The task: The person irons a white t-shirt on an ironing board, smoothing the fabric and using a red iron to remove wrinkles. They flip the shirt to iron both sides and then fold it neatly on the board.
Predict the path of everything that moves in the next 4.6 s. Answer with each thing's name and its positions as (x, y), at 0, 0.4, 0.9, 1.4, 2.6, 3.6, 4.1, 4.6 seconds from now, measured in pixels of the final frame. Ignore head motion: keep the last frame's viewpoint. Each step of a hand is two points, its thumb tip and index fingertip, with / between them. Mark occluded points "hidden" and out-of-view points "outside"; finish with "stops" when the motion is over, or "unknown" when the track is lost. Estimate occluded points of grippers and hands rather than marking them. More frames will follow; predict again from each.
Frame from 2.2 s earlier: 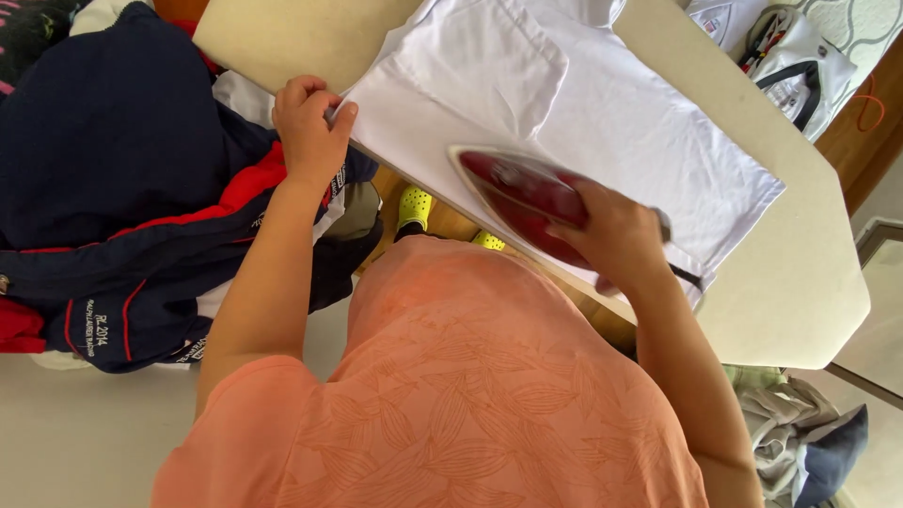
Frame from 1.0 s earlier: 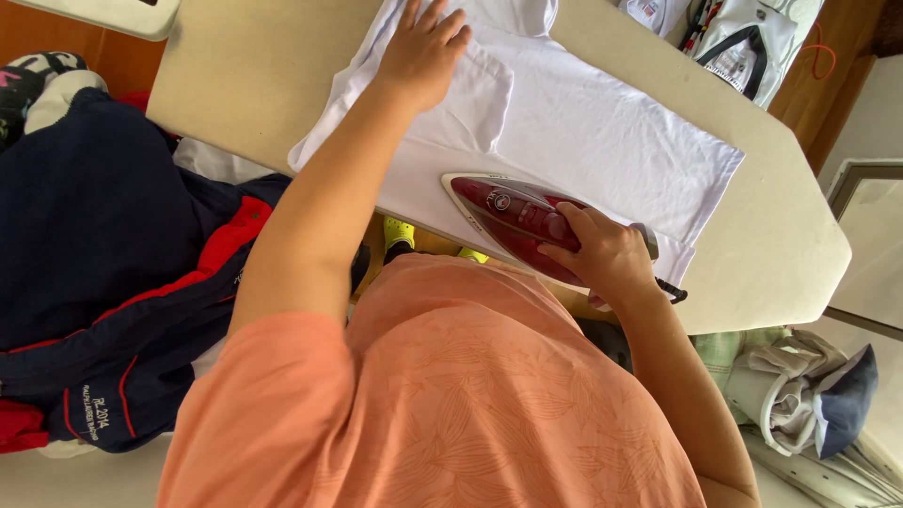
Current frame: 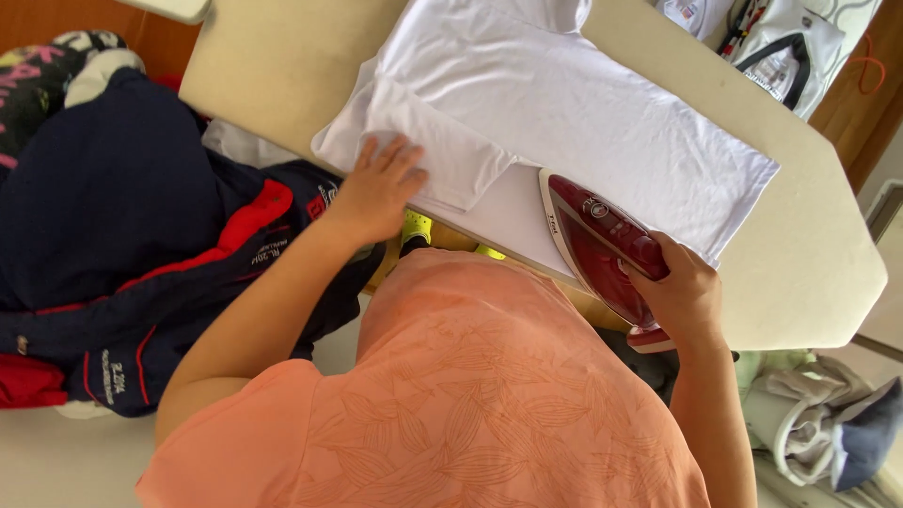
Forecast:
red steam iron: (607, 254) (439, 202) (306, 121) (519, 107) (638, 5) (810, 115) (844, 141) (887, 170)
left hand: (400, 200)/(422, 179) (413, 202)/(389, 163) (376, 161)/(359, 150) outside (487, 43)/(494, 15) (510, 70)/(506, 12) stops
right hand: (622, 267)/(648, 233) (534, 220)/(560, 169) (468, 139)/(494, 91) (603, 160)/(618, 133) (600, 141)/(612, 120) (712, 205)/(725, 171) (781, 175)/(821, 168) (836, 195)/(871, 189)

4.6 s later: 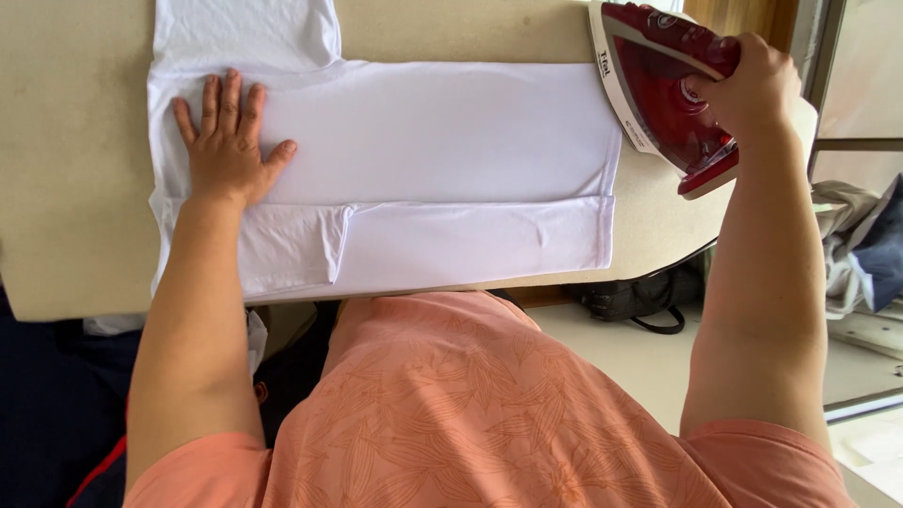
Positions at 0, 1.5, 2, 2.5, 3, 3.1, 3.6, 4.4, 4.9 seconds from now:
red steam iron: (673, 90) (708, 268) stops
white t-shirt: (378, 162) (394, 166) (387, 231) (395, 231) (391, 225) (393, 226) (402, 232) (415, 212) (350, 231)
left hand: (290, 137)/(257, 82) (149, 41)/(157, 49) (159, 240)/(161, 266) (209, 229)/(187, 237) (193, 241)/(176, 213) (194, 247)/(180, 206) (299, 226)/(269, 196) (233, 213)/(182, 166) (411, 231)/(416, 204)
right hand: (694, 81)/(727, 58) (608, 100)/(597, 76) (609, 238)/(598, 232) (524, 234)/(515, 221) (337, 225)/(328, 207) (340, 227)/(330, 211) (385, 218)/(387, 185) (589, 232)/(607, 234) (471, 251)/(488, 230)

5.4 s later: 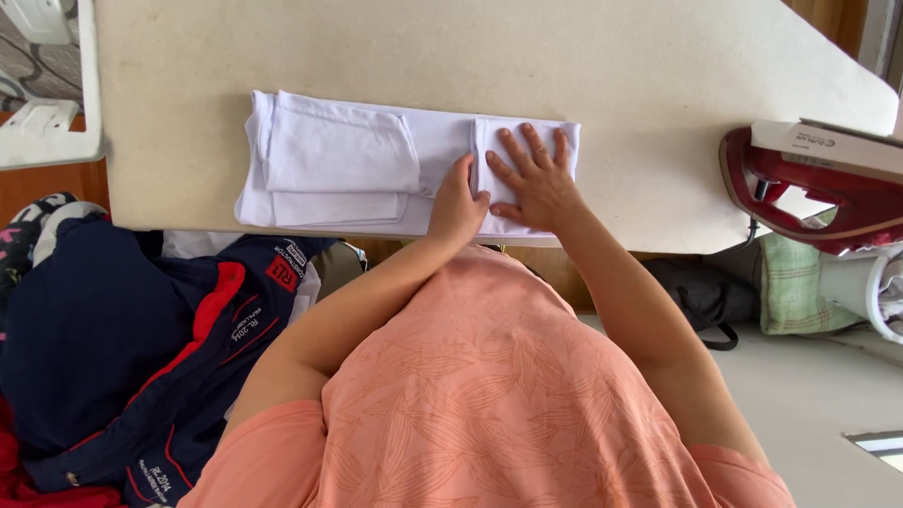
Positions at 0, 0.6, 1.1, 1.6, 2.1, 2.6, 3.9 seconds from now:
white t-shirt: (409, 169) (414, 165) (484, 172) (460, 171) (445, 168) (442, 172) (415, 160)
left hand: (489, 194)/(475, 154) (504, 232)/(499, 154) (510, 230)/(517, 207) (487, 167)/(472, 142) (380, 161)/(370, 127) (448, 175)/(426, 123) (343, 151)/(396, 149)
right hand: (485, 207)/(483, 153) (556, 188)/(587, 158) (629, 186)/(638, 174) (495, 209)/(499, 195) (434, 211)/(423, 157) (468, 189)/(485, 124) (508, 126)/(537, 78)

